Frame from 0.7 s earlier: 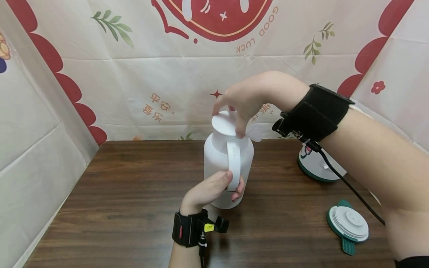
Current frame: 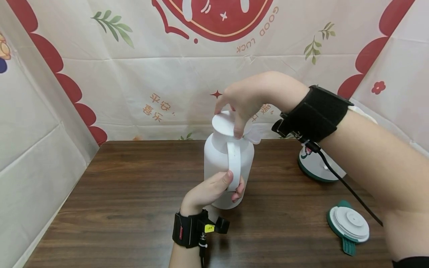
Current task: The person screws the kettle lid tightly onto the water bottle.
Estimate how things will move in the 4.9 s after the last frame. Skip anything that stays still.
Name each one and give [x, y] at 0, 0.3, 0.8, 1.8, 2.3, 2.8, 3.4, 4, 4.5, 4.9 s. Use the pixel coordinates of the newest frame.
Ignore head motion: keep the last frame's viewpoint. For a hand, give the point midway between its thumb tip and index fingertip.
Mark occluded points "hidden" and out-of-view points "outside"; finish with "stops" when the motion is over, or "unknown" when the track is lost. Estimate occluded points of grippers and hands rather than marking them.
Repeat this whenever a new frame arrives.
right hand: [233, 127] [233, 127] [233, 126] [233, 126] [234, 126] [234, 125] [233, 126] [238, 118] [255, 118] [258, 136]

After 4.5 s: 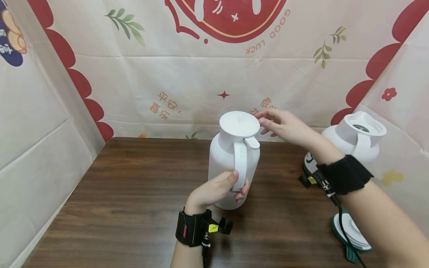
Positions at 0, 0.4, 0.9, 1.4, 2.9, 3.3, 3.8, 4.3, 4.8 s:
tall white thermos jug: [233, 160] [233, 160] [233, 160] [233, 160] [226, 158] [210, 144] [192, 127] stops
white thermos lid: [239, 124] [239, 124] [239, 124] [239, 124] [229, 122] [210, 105] [187, 87] stops
left hand: [245, 185] [246, 184] [245, 183] [246, 184] [233, 179] [212, 164] [189, 138] [187, 130] [188, 128]
right hand: [263, 120] [264, 137] [263, 153] [259, 159] [250, 159] [234, 145] [214, 125] [211, 121] [210, 122]

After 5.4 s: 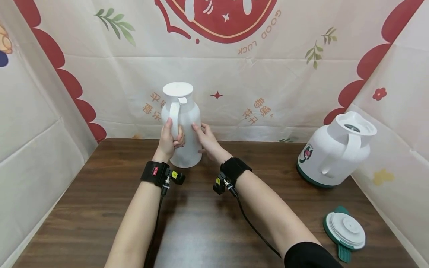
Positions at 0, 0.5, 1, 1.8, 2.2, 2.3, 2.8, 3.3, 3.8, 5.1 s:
left hand: [180, 129] [181, 130] [182, 129] [184, 129] [185, 138] [186, 141] [218, 158] [249, 162] [266, 158] [283, 154]
right hand: [204, 123] [206, 133] [228, 154] [276, 165] [299, 167] [306, 168] [348, 167] [360, 158] [352, 155] [355, 153]

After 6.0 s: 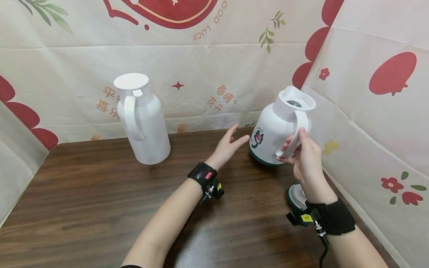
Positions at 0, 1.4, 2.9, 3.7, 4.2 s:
squat white kettle with green base: [281, 129] [254, 138] [210, 150] [195, 163] [193, 164]
left hand: [250, 129] [241, 127] [196, 142] [181, 154] [179, 156]
right hand: [302, 133] [279, 149] [227, 169] [205, 182] [200, 187]

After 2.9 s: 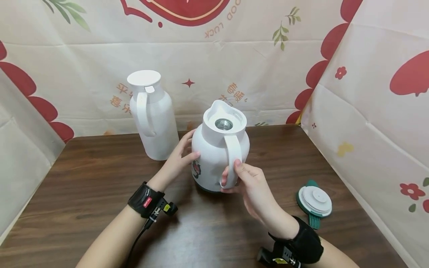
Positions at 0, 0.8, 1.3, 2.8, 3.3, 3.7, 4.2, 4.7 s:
squat white kettle with green base: [220, 148] [204, 160] stops
left hand: [205, 139] [191, 151] [188, 153] [200, 171] [221, 183] [221, 187] [219, 190] [216, 191]
right hand: [236, 167] [214, 180] [208, 184] [226, 179] [257, 162] [285, 159] [311, 174] [318, 183]

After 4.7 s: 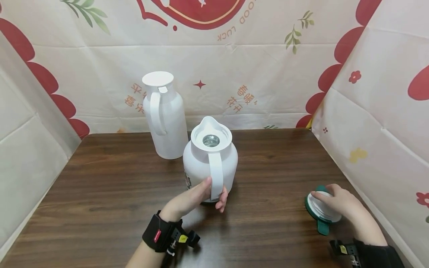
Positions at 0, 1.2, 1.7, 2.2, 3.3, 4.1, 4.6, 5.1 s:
green and white kettle lid: [323, 206] [320, 206] [320, 204] [319, 201] [318, 153] [319, 132] [304, 114] [284, 98]

